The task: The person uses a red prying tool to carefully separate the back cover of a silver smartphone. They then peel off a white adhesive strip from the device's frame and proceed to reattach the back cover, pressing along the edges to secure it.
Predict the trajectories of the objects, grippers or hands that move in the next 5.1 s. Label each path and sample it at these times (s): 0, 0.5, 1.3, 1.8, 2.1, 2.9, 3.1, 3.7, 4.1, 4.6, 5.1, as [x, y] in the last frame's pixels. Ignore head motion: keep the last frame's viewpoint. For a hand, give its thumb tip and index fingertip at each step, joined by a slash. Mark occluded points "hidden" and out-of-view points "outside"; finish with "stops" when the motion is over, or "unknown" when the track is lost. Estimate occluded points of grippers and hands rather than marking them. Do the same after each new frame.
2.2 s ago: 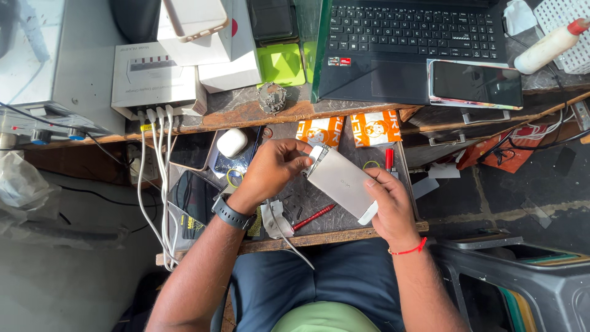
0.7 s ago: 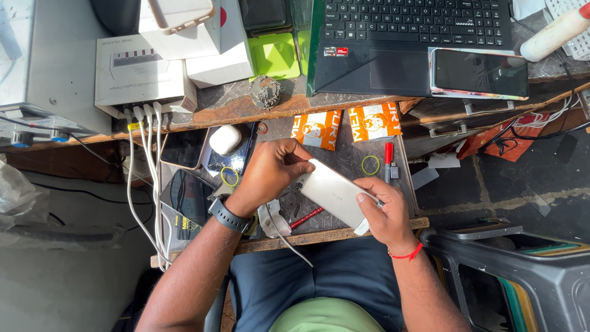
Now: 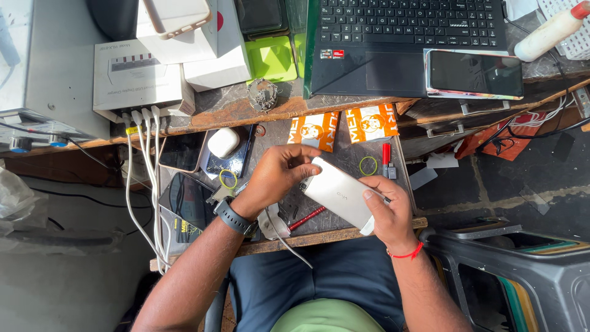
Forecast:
left hand: [318, 171]/[319, 158] [317, 174]/[320, 160] [312, 170]/[323, 161] [316, 165]/[313, 159] [315, 166]/[310, 163] [316, 167]/[313, 162] [315, 168]/[312, 166] [311, 179]/[315, 168] [315, 177]/[317, 171] [318, 166]/[316, 171] [317, 168]/[323, 171]
right hand: [367, 192]/[357, 186] [369, 189]/[360, 181] [364, 190]/[358, 183] [362, 191]/[359, 181] [362, 192]/[358, 182] [361, 197]/[357, 188] [360, 199]/[356, 190] [358, 205]/[354, 195] [360, 201]/[355, 193] [360, 199]/[354, 191] [375, 191]/[366, 180]

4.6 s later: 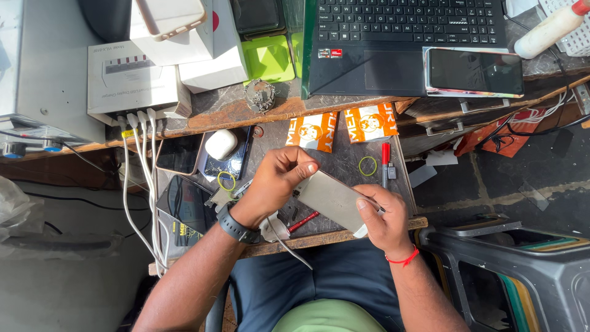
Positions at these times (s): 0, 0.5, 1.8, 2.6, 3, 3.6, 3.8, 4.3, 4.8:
silver smartphone with white ends: [333, 199] [345, 189] [341, 191] [338, 195] [355, 193] [346, 202] stops
left hand: [317, 167]/[315, 172] [316, 169]/[322, 172] [327, 177]/[330, 160] [323, 192]/[317, 186] [340, 196]/[341, 183] [333, 188]/[333, 179] [332, 188]/[332, 182] [336, 192]/[335, 186] [334, 192]/[338, 180]
right hand: [360, 199]/[354, 192] [375, 191]/[366, 180] [373, 188]/[351, 173] [372, 174]/[364, 165] [363, 173]/[357, 161] [369, 181]/[366, 170] [364, 183]/[363, 175] stops

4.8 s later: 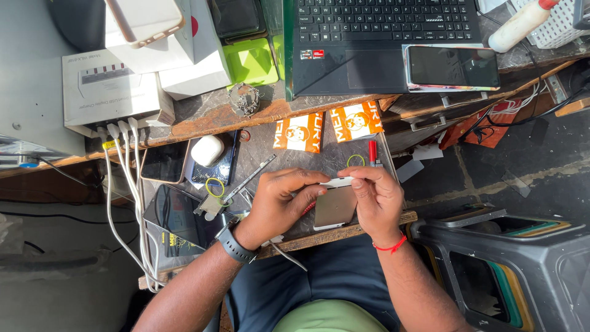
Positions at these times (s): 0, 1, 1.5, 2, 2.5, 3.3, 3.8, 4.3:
left hand: [322, 192]/[325, 180] [321, 198]/[325, 187] [320, 199]/[327, 186] [324, 193]/[320, 188] [321, 192]/[319, 186] [320, 197]/[322, 194] [325, 200]/[325, 194] [333, 207]/[320, 194]
right hand: [354, 179]/[352, 175] [349, 186]/[358, 174] [354, 178]/[355, 171] [365, 179]/[353, 175] [357, 178]/[350, 173] [359, 184]/[359, 173] [360, 194]/[363, 179] [350, 198]/[348, 178]

